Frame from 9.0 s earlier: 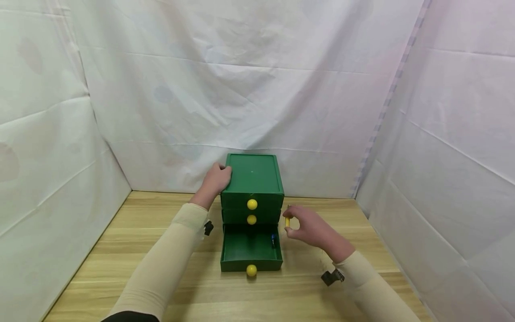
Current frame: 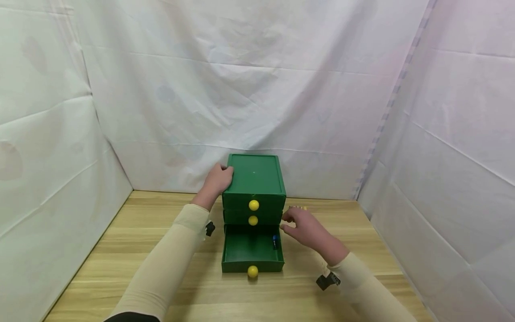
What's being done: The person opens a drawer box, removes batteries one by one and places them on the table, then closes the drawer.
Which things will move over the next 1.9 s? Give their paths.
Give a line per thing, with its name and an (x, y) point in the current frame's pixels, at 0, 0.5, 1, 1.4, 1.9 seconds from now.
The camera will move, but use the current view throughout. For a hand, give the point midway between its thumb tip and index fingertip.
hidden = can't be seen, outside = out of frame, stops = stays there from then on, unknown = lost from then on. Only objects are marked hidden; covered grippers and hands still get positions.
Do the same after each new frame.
right hand: (282, 226) (265, 241) (269, 247) (270, 245) unknown

